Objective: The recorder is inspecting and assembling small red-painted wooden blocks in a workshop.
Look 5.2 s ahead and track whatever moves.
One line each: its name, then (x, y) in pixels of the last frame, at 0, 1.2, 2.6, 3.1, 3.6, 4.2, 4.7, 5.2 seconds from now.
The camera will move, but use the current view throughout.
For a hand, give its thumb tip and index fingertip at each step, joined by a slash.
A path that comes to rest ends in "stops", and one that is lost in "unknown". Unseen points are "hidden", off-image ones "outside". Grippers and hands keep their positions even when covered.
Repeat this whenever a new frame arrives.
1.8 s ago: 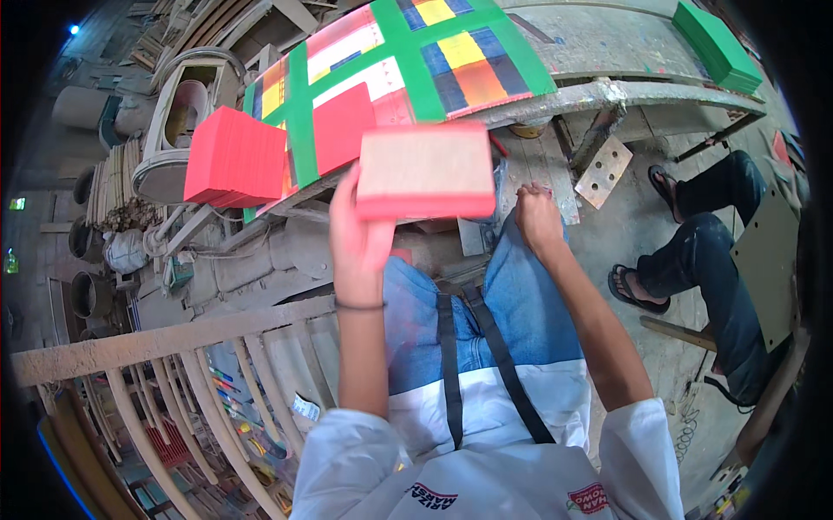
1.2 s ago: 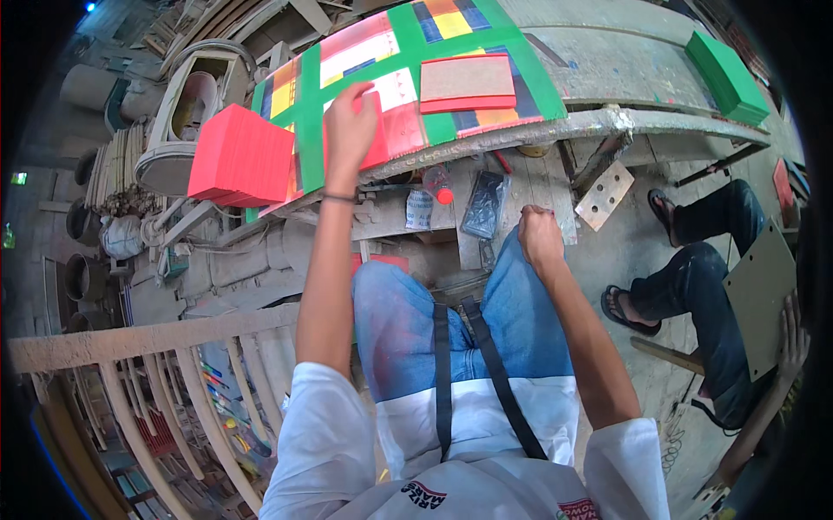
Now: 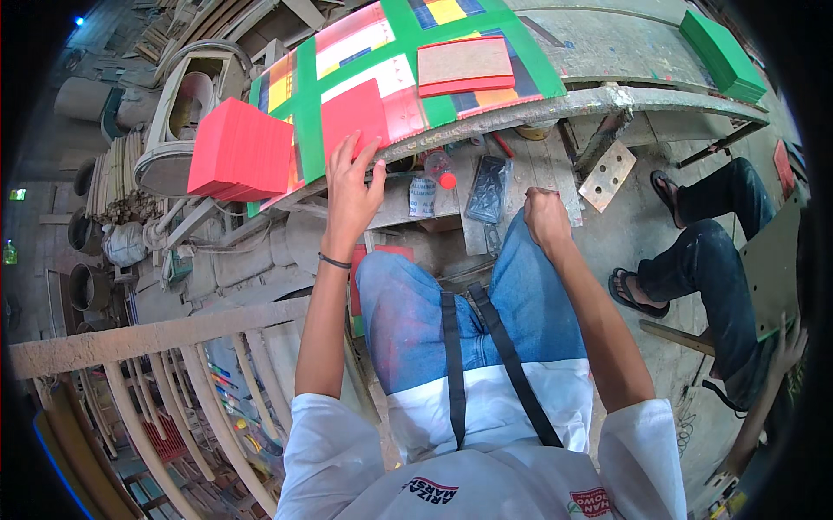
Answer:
red board with bare wood back: (354, 121) (343, 111) (237, 372) (243, 380) (253, 379) (255, 376) (268, 359) (272, 353)
folded red-stained sandpaper: hidden hidden (407, 268) (405, 314) (411, 308) (425, 295) stops
left hand: (380, 165)/(378, 139) (308, 128)/(316, 138) (284, 310)/(266, 258) (292, 315)/(272, 267) (300, 312)/(279, 267) (302, 304)/(295, 275) (315, 298)/(294, 256) (316, 292)/(294, 253)
right hand: (532, 201)/(531, 200) (532, 199)/(532, 199) (422, 282)/(364, 276) (416, 323)/(362, 321) (429, 335)/(371, 333) (433, 318)/(379, 312) (435, 321)/(375, 320) (436, 314)/(376, 313)

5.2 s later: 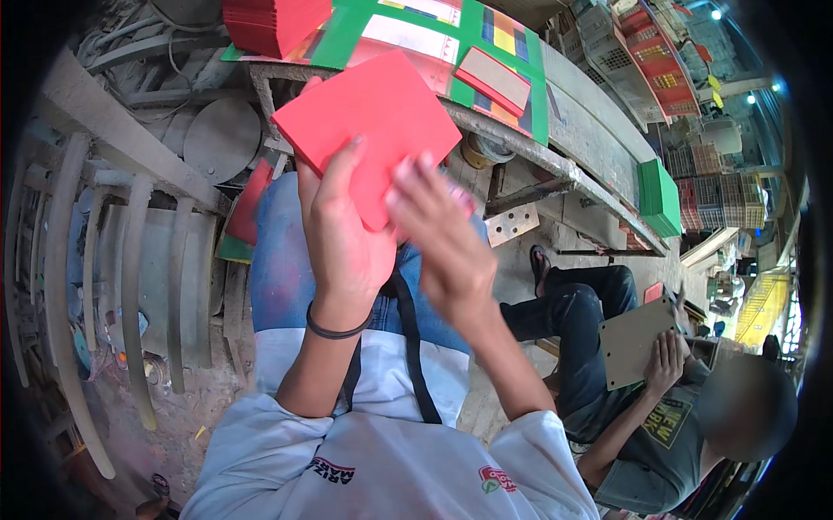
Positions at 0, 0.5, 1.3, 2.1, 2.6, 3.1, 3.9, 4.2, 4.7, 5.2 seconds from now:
red board with bare wood back: (367, 133) (381, 121) (296, 119) (313, 137) (322, 162) (321, 153) (321, 153) (317, 157) (326, 151) (317, 143)
folded red-stained sandpaper: (445, 198) (488, 171) (432, 217) (437, 218) (370, 213) (359, 221) (367, 211) (368, 208) (377, 192) (390, 187)
left hand: (356, 134)/(325, 93) (333, 123)/(337, 98) (351, 139)/(353, 150) (370, 142)/(377, 162) (337, 157)/(386, 157) (307, 173)/(377, 167) (341, 155)/(375, 171) (345, 147)/(370, 152) (327, 150)/(366, 133) (259, 151)/(325, 91)
right hand: (424, 229)/(391, 193) (488, 189)/(482, 152) (438, 228)/(433, 210) (442, 225)/(438, 204) (318, 280)/(310, 219) (318, 303)/(291, 261) (329, 286)/(313, 237) (333, 285)/(322, 240) (344, 247)/(367, 230) (344, 241)/(348, 212)

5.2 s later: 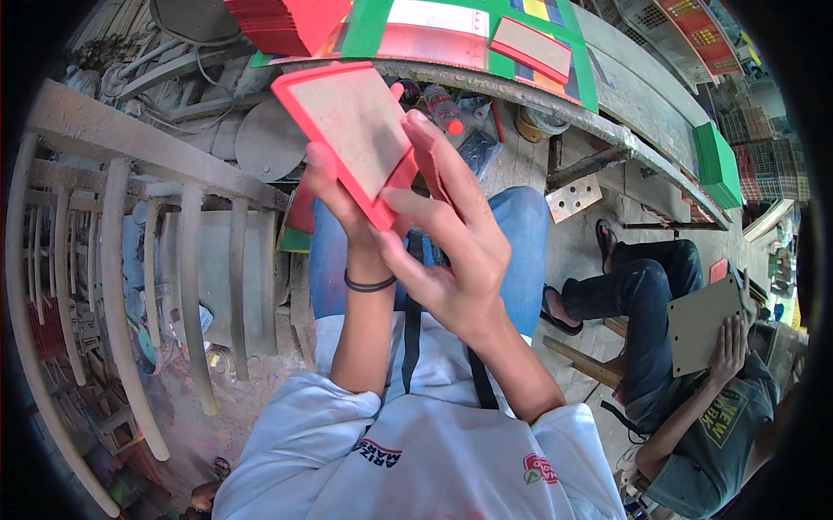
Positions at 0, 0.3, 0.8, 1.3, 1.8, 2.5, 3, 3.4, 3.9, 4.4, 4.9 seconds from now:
red board with bare wood back: (349, 134) (346, 141) (343, 143) (356, 138) (358, 142) (357, 140) (353, 140) (342, 141) (334, 140) (338, 138) (333, 142)
folded red-stained sandpaper: (428, 169) (432, 193) (405, 209) (433, 213) (451, 206) (447, 195) (453, 193) (412, 205) (401, 225) (400, 224) (381, 271)
left hand: (289, 150)/(354, 81) (275, 160)/(339, 84) (274, 160)/(341, 86) (270, 164)/(367, 78) (281, 162)/(360, 77) (277, 167)/(358, 82) (285, 157)/(355, 84) (276, 160)/(341, 83) (270, 161)/(326, 82) (273, 160)/(329, 81) (246, 178)/(319, 72)
right hand: (388, 227)/(386, 198) (392, 270)/(365, 227) (352, 303)/(339, 250) (371, 273)/(356, 224) (383, 262)/(369, 212) (381, 255)/(373, 203) (382, 256)/(375, 203) (407, 237)/(388, 181) (398, 256)/(362, 219) (404, 251)/(366, 217) (395, 313)/(343, 288)

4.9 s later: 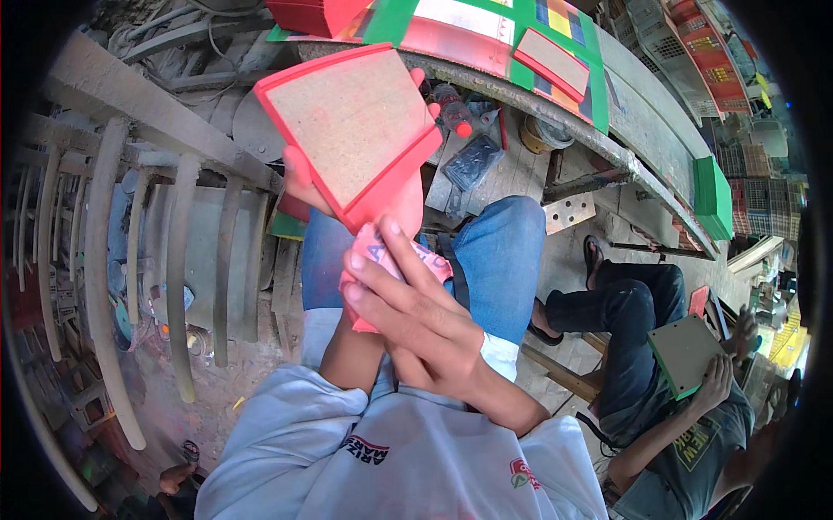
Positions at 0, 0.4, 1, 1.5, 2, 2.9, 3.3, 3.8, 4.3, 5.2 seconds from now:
red board with bare wood back: (350, 130) (364, 128) (351, 122) (373, 142) (368, 83) outside outside outside outside outside
folded red-stained sandpaper: (391, 270) (405, 248) (478, 164) (521, 197) (526, 200) (501, 178) stops
left hand: (254, 157)/(344, 54) (250, 162)/(375, 55) (241, 173)/(360, 51) (294, 110)/(408, 54) (252, 130)/(381, 34) outside outside outside outside outside
right hand: (399, 314)/(351, 285) (394, 289)/(359, 250) (461, 198)/(454, 158) (524, 205)/(523, 189) (526, 207)/(527, 190) (502, 187)/(499, 176) stops

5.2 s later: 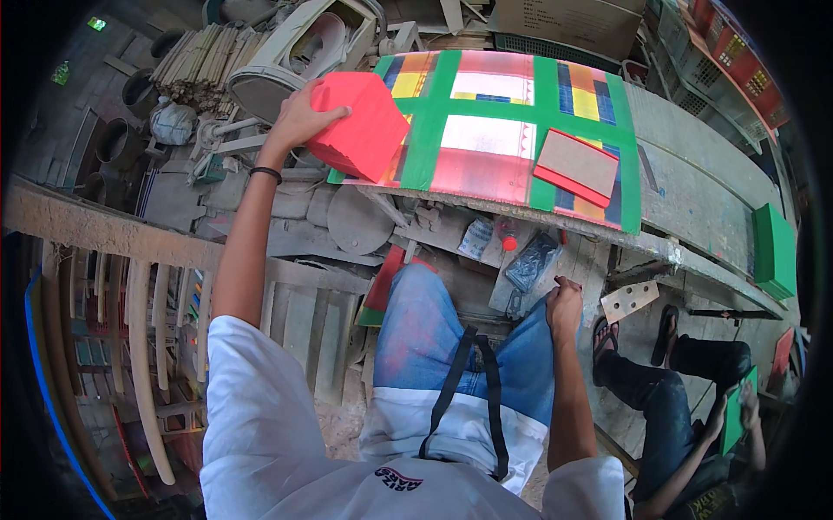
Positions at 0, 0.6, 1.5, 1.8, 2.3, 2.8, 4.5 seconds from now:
left hand: (348, 112)/(319, 80) (354, 108)/(320, 73) (334, 153)/(328, 127) (353, 155)/(346, 118) (356, 110)/(341, 78) (546, 308)/(582, 281) (548, 183)/(587, 138)

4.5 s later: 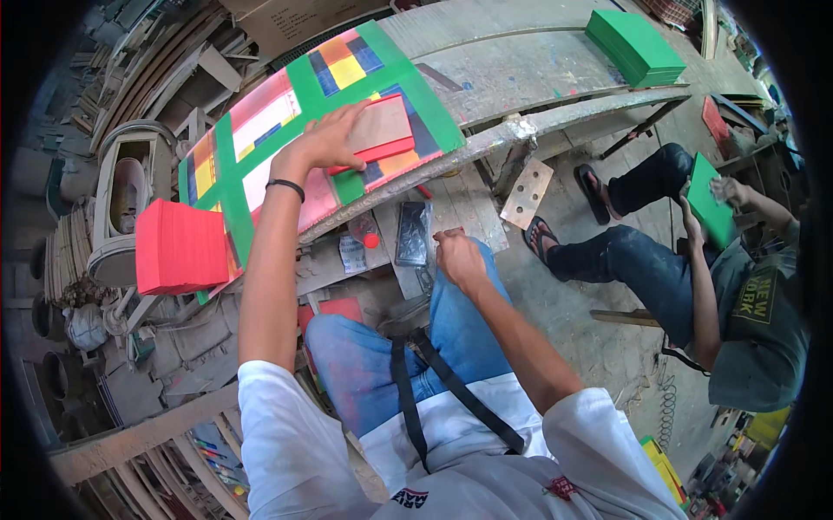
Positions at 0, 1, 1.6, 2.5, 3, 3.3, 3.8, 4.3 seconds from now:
red board with bare wood back: (372, 131) (284, 292) (265, 366) (257, 367) (249, 381) (255, 349) (212, 351) (137, 230)
left hand: (356, 168)/(364, 101) (246, 339)/(288, 247) (239, 410)/(251, 320) (237, 407)/(241, 333) (237, 422)/(233, 340) (245, 388)/(238, 362) (205, 385)/(197, 358) (110, 241)/(116, 231)
right hand: (443, 246)/(438, 239) (449, 242)/(443, 232) (459, 238)/(451, 224) (460, 239)/(448, 224) (461, 239)/(450, 227) (459, 238)/(447, 225) stops

